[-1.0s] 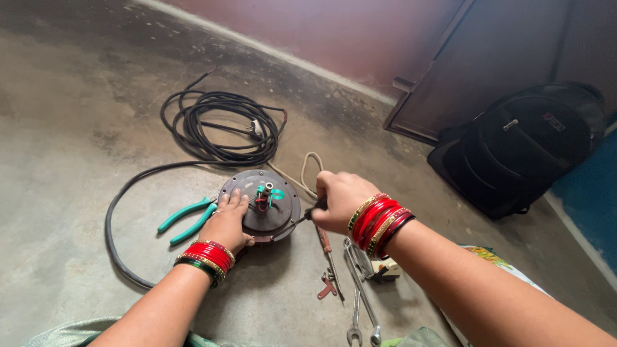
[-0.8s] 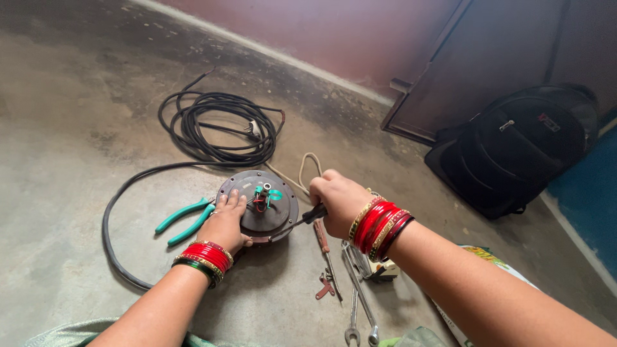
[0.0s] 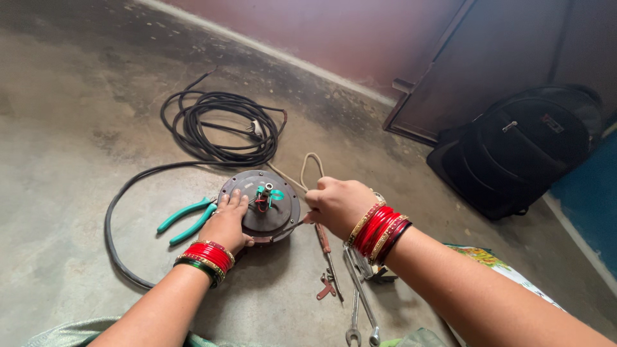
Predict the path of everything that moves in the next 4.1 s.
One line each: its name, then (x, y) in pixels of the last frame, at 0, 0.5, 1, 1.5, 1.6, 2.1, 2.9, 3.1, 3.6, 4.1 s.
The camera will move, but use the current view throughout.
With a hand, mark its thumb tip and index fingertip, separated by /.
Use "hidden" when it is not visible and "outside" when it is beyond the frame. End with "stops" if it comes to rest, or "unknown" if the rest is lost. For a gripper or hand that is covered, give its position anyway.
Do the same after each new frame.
black-handled screwdriver: (305, 220) (305, 220) (309, 223) (306, 218) (308, 214) (305, 210) (325, 225) (325, 209) (327, 218) (329, 220)
left hand: (249, 245)/(245, 196) (249, 245)/(245, 196) (249, 245)/(245, 196) (249, 245)/(245, 196) (249, 245)/(246, 195) (249, 245)/(245, 196) (250, 245)/(246, 196) (250, 245)/(244, 196) (250, 243)/(241, 192) (243, 240)/(237, 184)
right hand: (307, 223)/(317, 208) (304, 213)/(322, 207) (322, 227)/(316, 214) (310, 213)/(323, 200) (318, 220)/(318, 199) (311, 215)/(317, 204) (327, 211)/(347, 231) (326, 215)/(349, 217) (333, 224)/(348, 226) (334, 226)/(344, 231)

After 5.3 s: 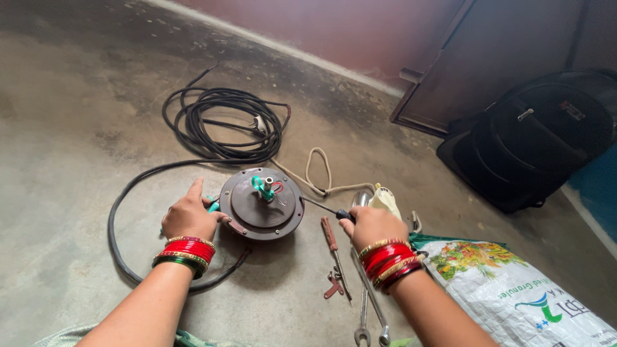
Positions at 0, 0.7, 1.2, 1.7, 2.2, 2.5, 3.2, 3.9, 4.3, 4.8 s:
black-handled screwdriver: (338, 214) (330, 230) (333, 224) (301, 223) (218, 190) (211, 184) (217, 177) (247, 186) stops
small reddish-brown metal plate: (332, 291) (332, 291) (332, 291) (332, 291) (332, 291) (327, 287) (277, 232) (274, 231) stops
left hand: (227, 218)/(201, 179) (250, 222)/(236, 195) (252, 244)/(240, 192) (287, 239)/(286, 190) (230, 203)/(235, 196) (221, 198)/(225, 191) (226, 192)/(228, 184) (249, 212)/(239, 198) (247, 210)/(237, 195) (246, 210)/(236, 194)
right hand: (341, 222)/(352, 221) (335, 235)/(347, 232) (335, 232)/(348, 230) (312, 227)/(316, 214) (328, 220)/(332, 209) (334, 277)/(331, 270) (290, 230)/(286, 228) (291, 236)/(293, 227) (275, 242)/(274, 226) (276, 244)/(278, 228)

